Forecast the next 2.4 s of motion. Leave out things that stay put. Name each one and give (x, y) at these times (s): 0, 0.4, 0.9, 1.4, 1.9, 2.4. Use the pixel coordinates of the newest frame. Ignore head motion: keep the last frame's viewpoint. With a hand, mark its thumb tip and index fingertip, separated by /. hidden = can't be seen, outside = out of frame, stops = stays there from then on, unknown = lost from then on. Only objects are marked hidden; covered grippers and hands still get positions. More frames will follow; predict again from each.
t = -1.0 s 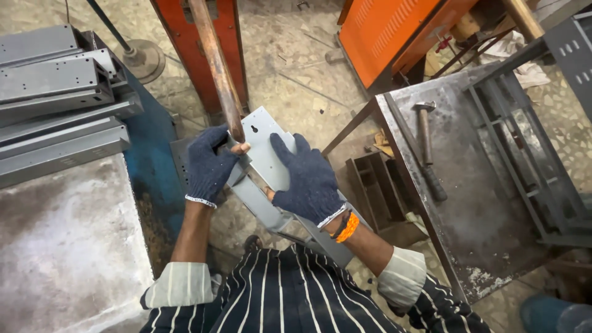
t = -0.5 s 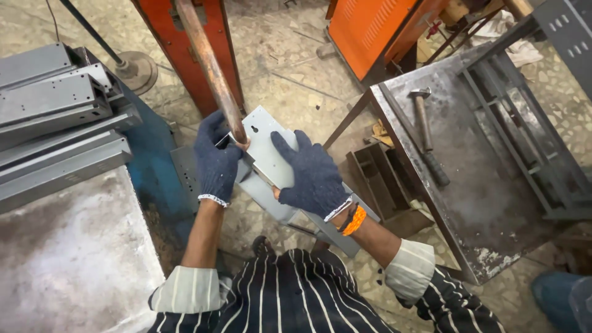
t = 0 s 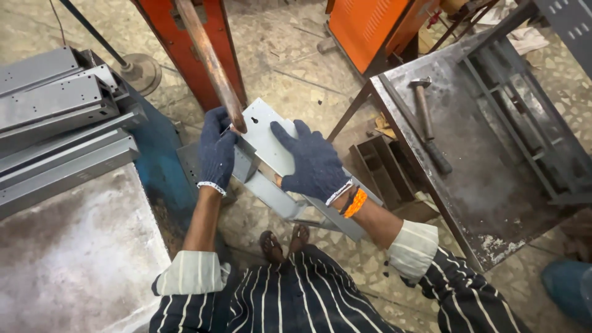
left hand: (233, 132)/(229, 112) (230, 133)/(228, 114) (234, 136)/(225, 122) (234, 130)/(231, 122) (236, 135)/(236, 124) (243, 134)/(242, 123)
right hand: (278, 181)/(275, 123) (281, 186)/(276, 124) (286, 184)/(280, 129) (283, 180)/(280, 128) (285, 182)/(279, 129) (290, 183)/(284, 131)

